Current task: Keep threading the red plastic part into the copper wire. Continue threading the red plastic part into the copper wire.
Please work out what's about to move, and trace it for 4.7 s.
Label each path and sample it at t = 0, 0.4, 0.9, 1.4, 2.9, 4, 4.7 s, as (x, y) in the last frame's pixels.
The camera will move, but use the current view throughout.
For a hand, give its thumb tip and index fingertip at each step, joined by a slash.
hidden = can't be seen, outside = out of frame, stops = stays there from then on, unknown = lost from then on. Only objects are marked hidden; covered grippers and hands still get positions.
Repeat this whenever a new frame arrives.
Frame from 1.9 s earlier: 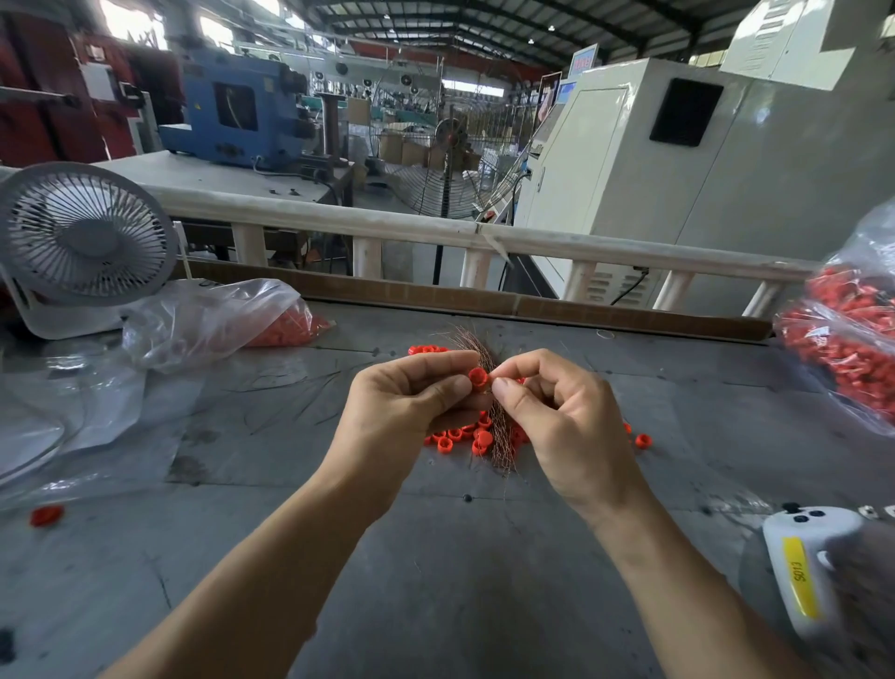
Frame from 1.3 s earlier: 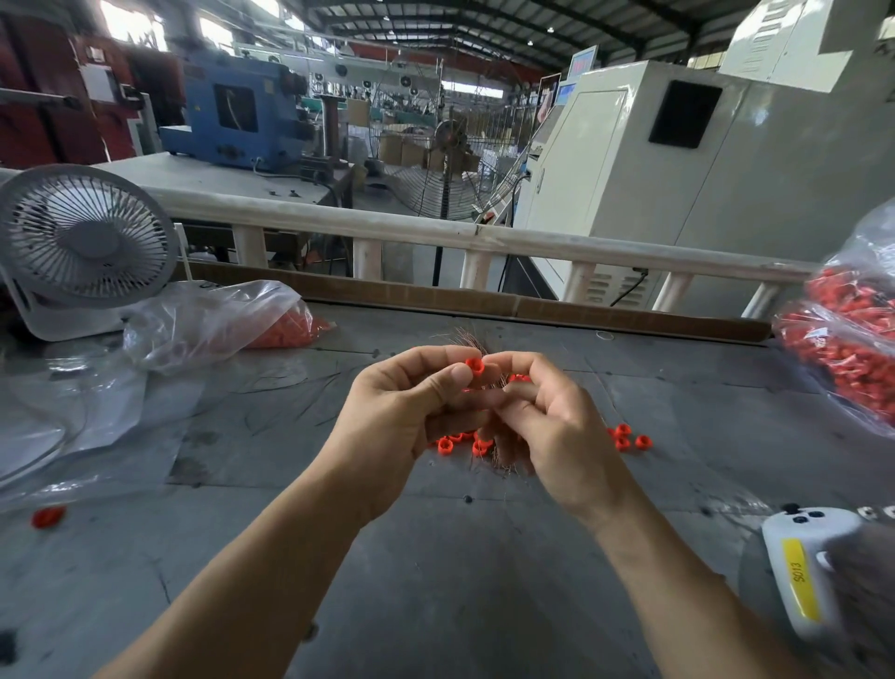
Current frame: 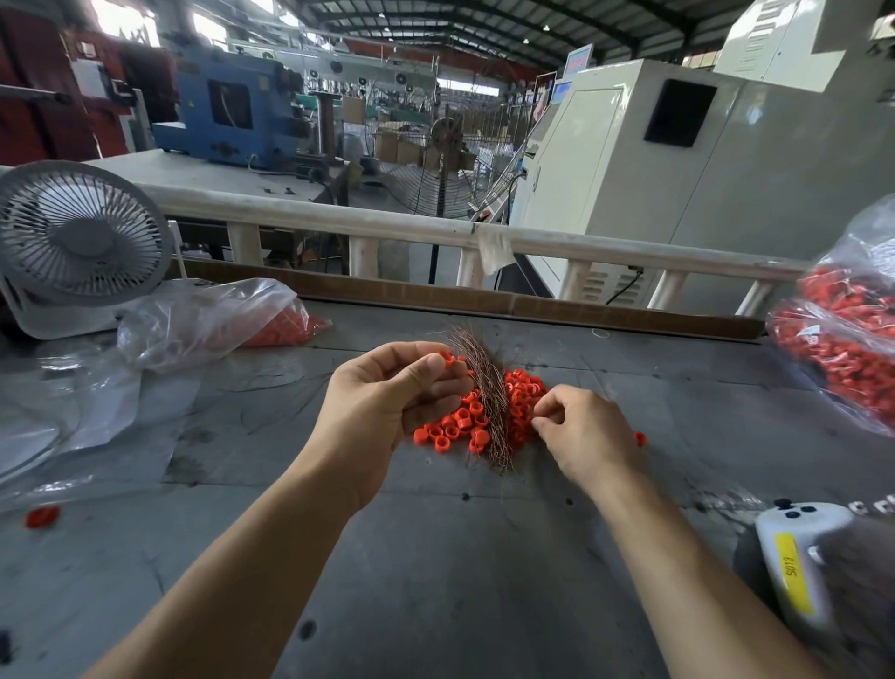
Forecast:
red plastic cap: (447, 358) (447, 359) (459, 364) (467, 365) (473, 372) stops
thin copper wire: (456, 367) (456, 366) (470, 372) (479, 372) hidden hidden hidden
small red plastic insert: hidden (542, 408) (484, 373) (490, 372) (478, 374) stops
left hand: (441, 362)/(447, 355) (440, 361)/(446, 354) (452, 365)/(459, 357) (461, 370)/(465, 356) (471, 391)/(470, 369) (464, 378)/(469, 374) (461, 373)/(477, 381)
right hand: (537, 416)/(540, 421) (541, 407)/(546, 409) (483, 382)/(485, 375) (494, 375)/(492, 371) (484, 380)/(481, 374) (476, 386)/(474, 372) (476, 381)/(480, 372)

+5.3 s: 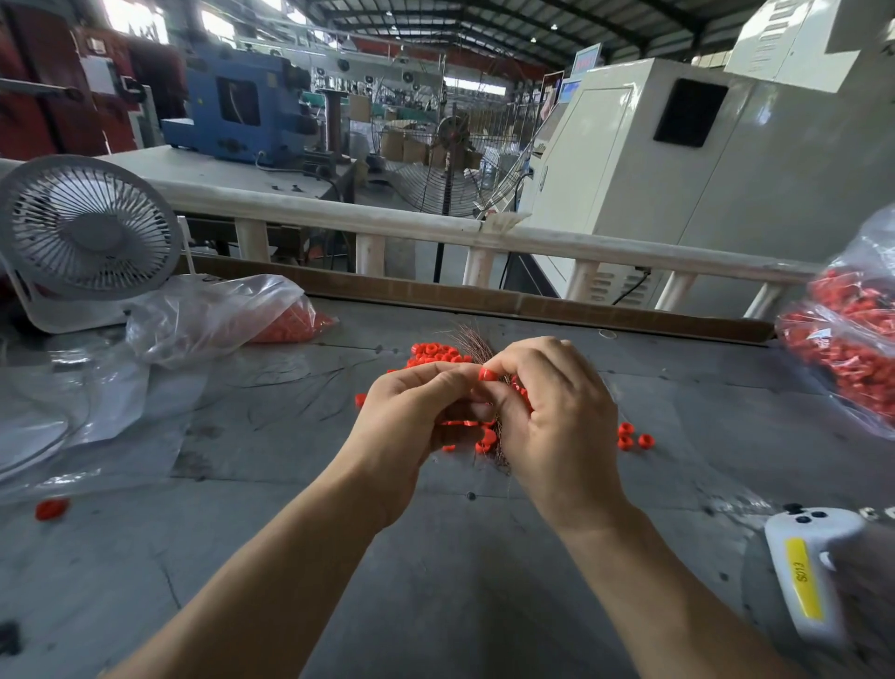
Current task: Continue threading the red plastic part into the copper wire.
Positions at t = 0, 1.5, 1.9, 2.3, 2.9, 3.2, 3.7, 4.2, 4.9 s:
red plastic cap: (488, 374) (589, 387) hidden hidden hidden hidden hidden hidden hidden
small red plastic insert: (488, 374) (589, 387) hidden hidden hidden hidden hidden hidden hidden
red plastic cap: hidden hidden hidden hidden hidden hidden (411, 407) (413, 388) (417, 357)
thin copper wire: hidden hidden hidden hidden hidden (518, 447) (501, 395) (479, 393) (451, 374)
left hand: (468, 372)/(487, 384) (442, 380)/(456, 387) (419, 393)/(427, 404) (415, 408)/(411, 394) (415, 416)/(397, 405) (414, 421)/(399, 413) (424, 402)/(426, 399) (482, 401)/(496, 397) (413, 333)/(418, 343)
right hand: (491, 373)/(497, 374) (580, 392)/(585, 382) (616, 418)/(620, 403) (535, 411)/(534, 409) (490, 438)/(523, 446) (513, 407)/(531, 422) (499, 383)/(519, 394) (483, 384)/(498, 400) (487, 386)/(480, 386)

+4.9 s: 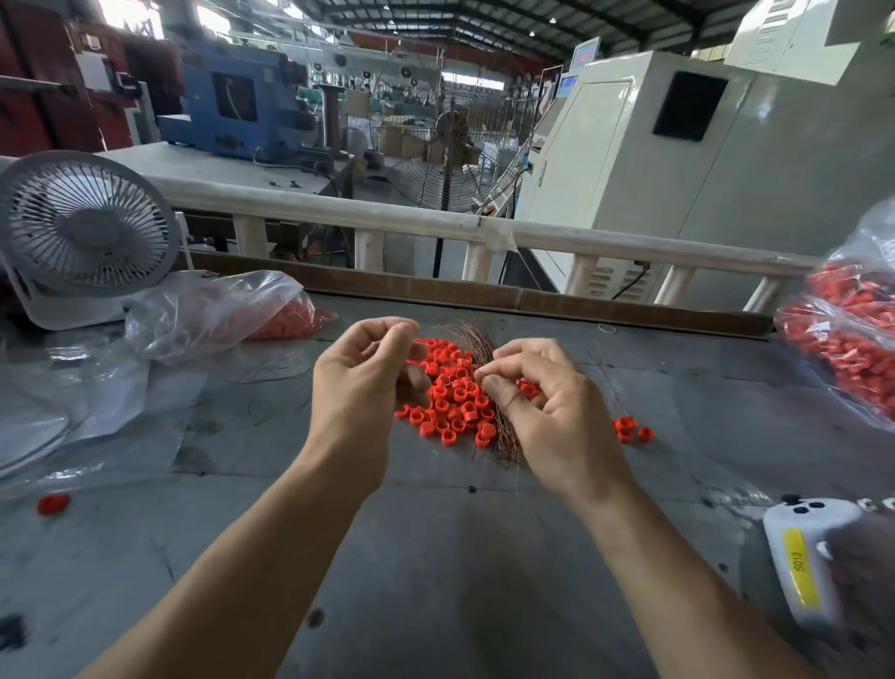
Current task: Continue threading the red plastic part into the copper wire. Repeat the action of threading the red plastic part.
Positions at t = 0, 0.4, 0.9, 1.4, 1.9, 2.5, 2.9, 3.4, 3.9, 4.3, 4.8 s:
red plastic cap: (417, 351) (406, 353) (437, 361) (468, 368) (479, 369) (478, 369) (479, 370) (482, 367) (485, 366) (482, 367) (474, 359)
thin copper wire: (450, 368) (449, 373) (482, 371) (490, 371) stops
left hand: (412, 328)/(417, 337) (404, 332)/(402, 338) (469, 373)/(473, 374) (470, 384)/(476, 359) (474, 382)/(495, 358) (471, 383)/(493, 357) (471, 382)/(494, 359) (467, 379)/(483, 356) (468, 376)/(487, 356) (468, 376)/(482, 355) (460, 361)/(475, 358)
right hand: (486, 380)/(479, 380) (493, 385)/(482, 394) (487, 375)/(484, 379) (504, 360)/(496, 375) (497, 368)/(489, 379) (497, 366)/(490, 380) (493, 373)/(490, 390) stops

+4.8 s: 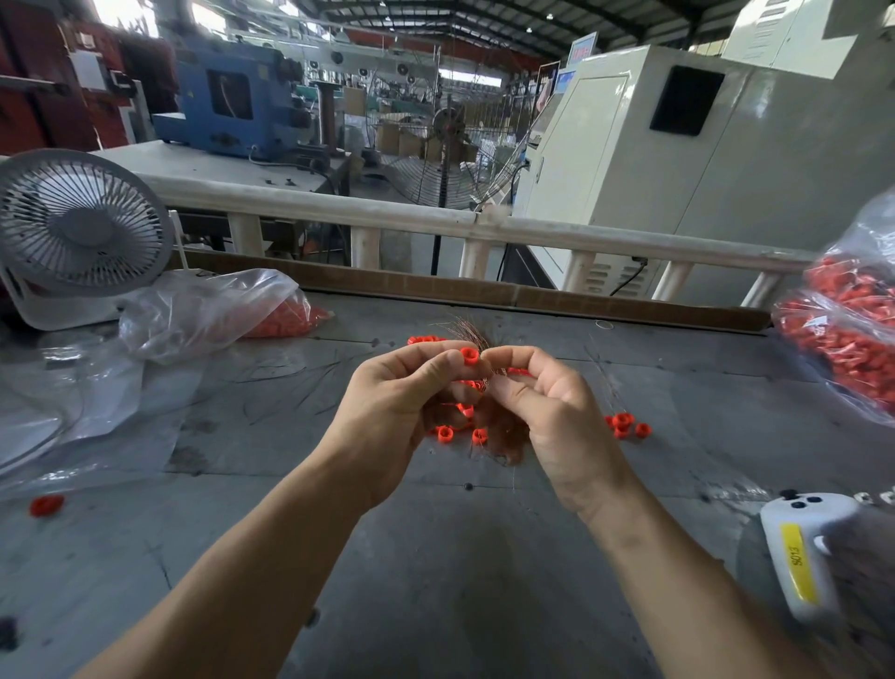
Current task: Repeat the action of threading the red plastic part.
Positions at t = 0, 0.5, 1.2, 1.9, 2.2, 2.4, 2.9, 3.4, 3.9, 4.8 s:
red plastic cap: (470, 356) (458, 357) (449, 351) (458, 356) (461, 360) (463, 362) (478, 363) stops
thin copper wire: (488, 371) (513, 364) hidden hidden hidden hidden hidden hidden hidden hidden
small red plastic insert: hidden hidden hidden (514, 369) (481, 367) stops
left hand: (456, 358)/(471, 355) (445, 355)/(456, 359) (441, 350)/(452, 358) (446, 353)/(456, 361) (449, 359)/(461, 363) (454, 362)/(464, 363) (468, 368)/(473, 364) (468, 364)/(479, 365) (462, 364)/(480, 367) (467, 362)/(481, 372)
right hand: (491, 371)/(480, 366) (574, 371)/(570, 377) (544, 410)/(550, 420) (522, 370)/(519, 376) (484, 375)/(483, 370) (487, 370)/(490, 372) (485, 372)/(484, 365) (471, 376)/(481, 365) (471, 372)/(479, 367) (479, 367)/(486, 366)

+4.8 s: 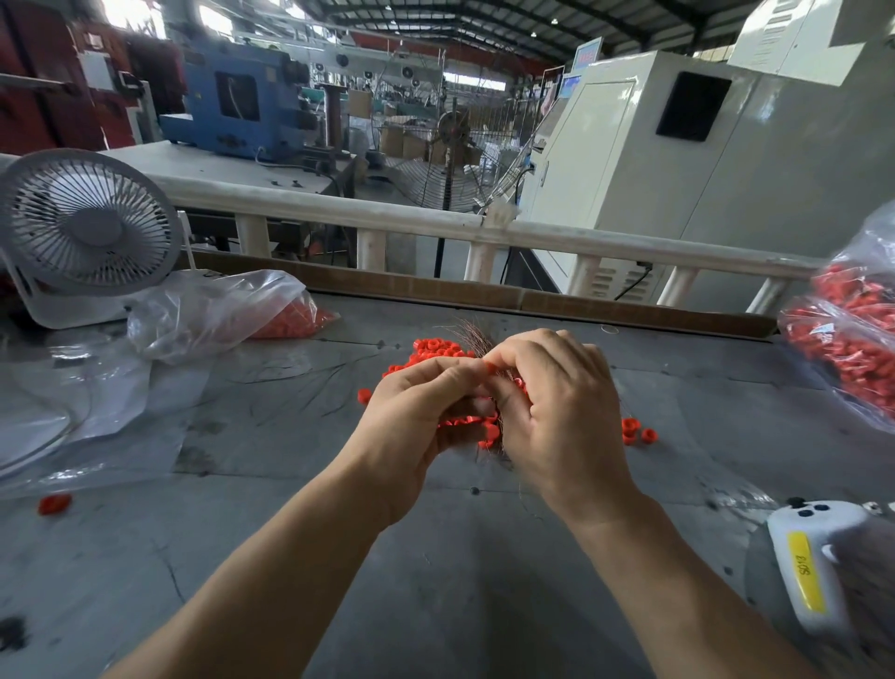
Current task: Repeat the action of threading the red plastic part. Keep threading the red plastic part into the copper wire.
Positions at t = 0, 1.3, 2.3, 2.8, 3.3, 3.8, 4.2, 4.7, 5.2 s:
red plastic cap: (489, 370) (485, 368) (598, 369) hidden hidden hidden hidden hidden hidden
small red plastic insert: (489, 370) (486, 368) (598, 369) hidden hidden hidden hidden hidden hidden
left hand: (475, 366)/(489, 376) (453, 365)/(474, 363) (466, 374)/(481, 364) (433, 400)/(436, 391) (435, 413)/(425, 391) (410, 407)/(411, 386) (401, 409)/(407, 412) (457, 379)/(462, 371) (487, 405)/(487, 405)
right hand: (488, 371)/(494, 370) (484, 371)/(481, 352) (587, 366)/(590, 362) (619, 397)/(629, 398) (526, 404)/(526, 401) (524, 413)/(531, 425) (541, 373)/(545, 379) (569, 338)/(561, 349) (548, 357)/(539, 367)

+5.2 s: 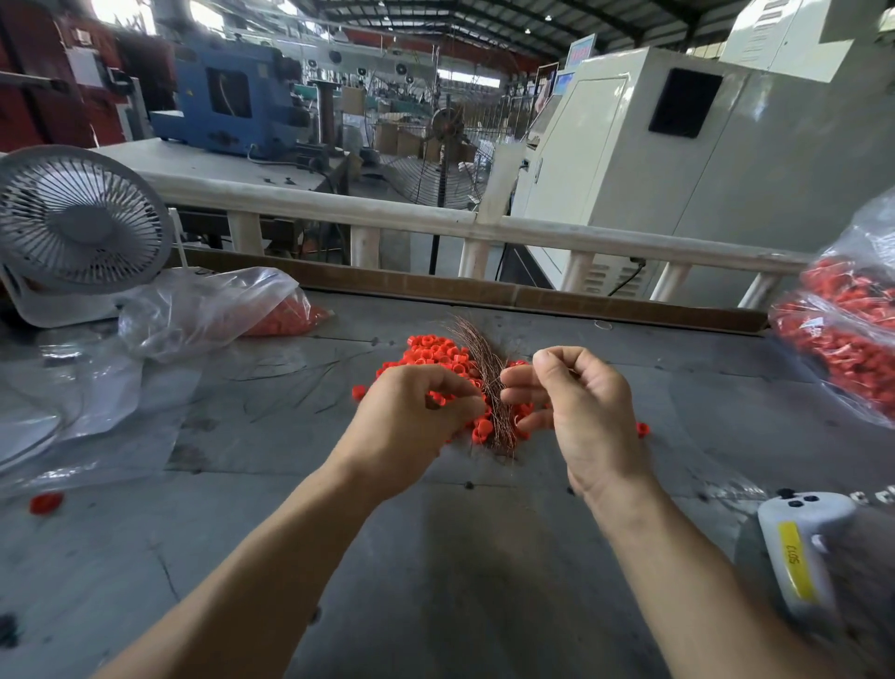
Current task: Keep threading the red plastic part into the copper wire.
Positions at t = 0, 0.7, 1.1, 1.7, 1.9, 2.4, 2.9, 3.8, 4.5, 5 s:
red plastic cap: (438, 398) hidden hidden hidden hidden hidden (458, 376) hidden (472, 368) (471, 367)
thin copper wire: hidden hidden (512, 453) (529, 373) (552, 360) (494, 365) (479, 377) (482, 368) (493, 368) (485, 373)
left hand: (480, 399)/(480, 399) (357, 381)/(352, 384) (469, 411)/(466, 414) (492, 400)/(499, 396) (488, 405)/(494, 395) (477, 376)/(481, 370) (468, 388)/(478, 382) (454, 369)/(462, 374) (465, 385)/(478, 360) (475, 387)/(474, 365)
right hand: (541, 352)/(532, 362) (530, 391)/(531, 406) (501, 450)/(531, 466) (551, 340)/(551, 352) (608, 315)/(605, 322) (507, 356)/(504, 358) (485, 380)/(488, 382) (505, 370)/(506, 386) (505, 364)/(501, 369) (491, 374)/(489, 378)

